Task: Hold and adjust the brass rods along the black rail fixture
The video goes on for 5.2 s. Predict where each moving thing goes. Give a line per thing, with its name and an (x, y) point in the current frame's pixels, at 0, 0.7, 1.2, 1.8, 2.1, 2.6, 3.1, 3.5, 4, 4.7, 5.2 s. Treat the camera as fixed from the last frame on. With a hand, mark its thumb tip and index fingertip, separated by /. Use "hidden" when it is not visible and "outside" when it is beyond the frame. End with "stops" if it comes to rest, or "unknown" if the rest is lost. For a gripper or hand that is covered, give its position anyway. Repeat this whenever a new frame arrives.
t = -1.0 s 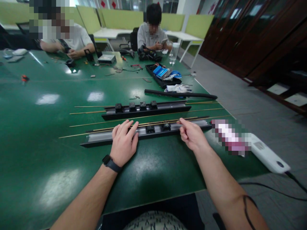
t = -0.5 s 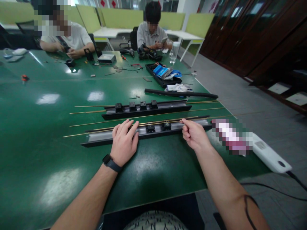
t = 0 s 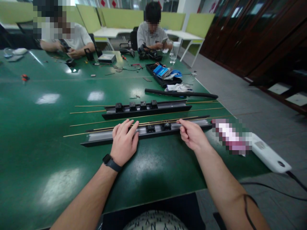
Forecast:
long thin brass rod: (143, 125) (145, 125) (147, 125) (148, 124) (149, 124) stops
right hand: (179, 120)/(178, 122) (179, 118)/(179, 121) (182, 118)/(182, 121) (182, 117)/(183, 121) (182, 118)/(183, 121) (183, 116)/(183, 121) (183, 116)/(183, 121) (183, 116)/(183, 121) (183, 116)/(183, 121) (181, 119)/(180, 121) (185, 117)/(186, 120)

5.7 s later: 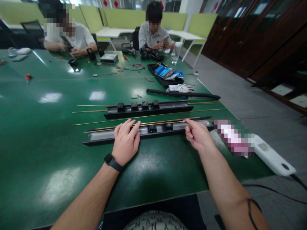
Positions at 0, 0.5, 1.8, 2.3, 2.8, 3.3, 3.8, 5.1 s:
long thin brass rod: (153, 124) (155, 124) (155, 123) (156, 123) (158, 123) stops
right hand: (185, 118)/(185, 121) (189, 118)/(189, 121) (185, 119)/(184, 122) (185, 120)/(184, 122) (189, 118)/(189, 120) (188, 118)/(189, 121) (191, 118)/(193, 120) (194, 119)/(194, 120)

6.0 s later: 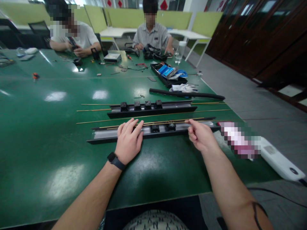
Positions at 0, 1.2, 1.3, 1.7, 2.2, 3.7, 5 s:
long thin brass rod: (158, 123) (154, 124) (153, 124) (150, 124) (147, 124) (139, 126) (133, 127)

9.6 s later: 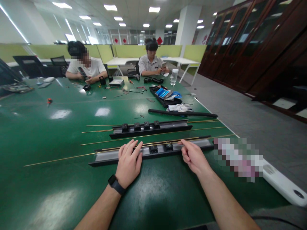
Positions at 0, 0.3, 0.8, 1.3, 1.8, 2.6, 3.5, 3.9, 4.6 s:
right hand: (181, 139)/(180, 142) (181, 140)/(180, 142) (181, 139)/(180, 143) (181, 139)/(180, 143) (180, 139)/(179, 143) (180, 140)/(179, 143) (185, 138)/(184, 141) (181, 139)/(181, 142) (189, 137)/(189, 140)

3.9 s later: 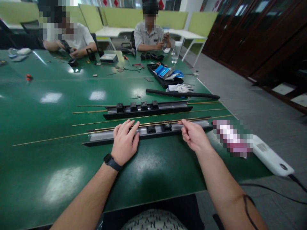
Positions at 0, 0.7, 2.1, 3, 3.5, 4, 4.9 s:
long thin brass rod: (124, 128) (130, 127) (134, 126) (130, 127) (127, 127) (124, 128) (119, 128)
right hand: (181, 118)/(180, 122) (189, 117)/(189, 120) (190, 121)/(189, 122) (185, 118)/(184, 121) stops

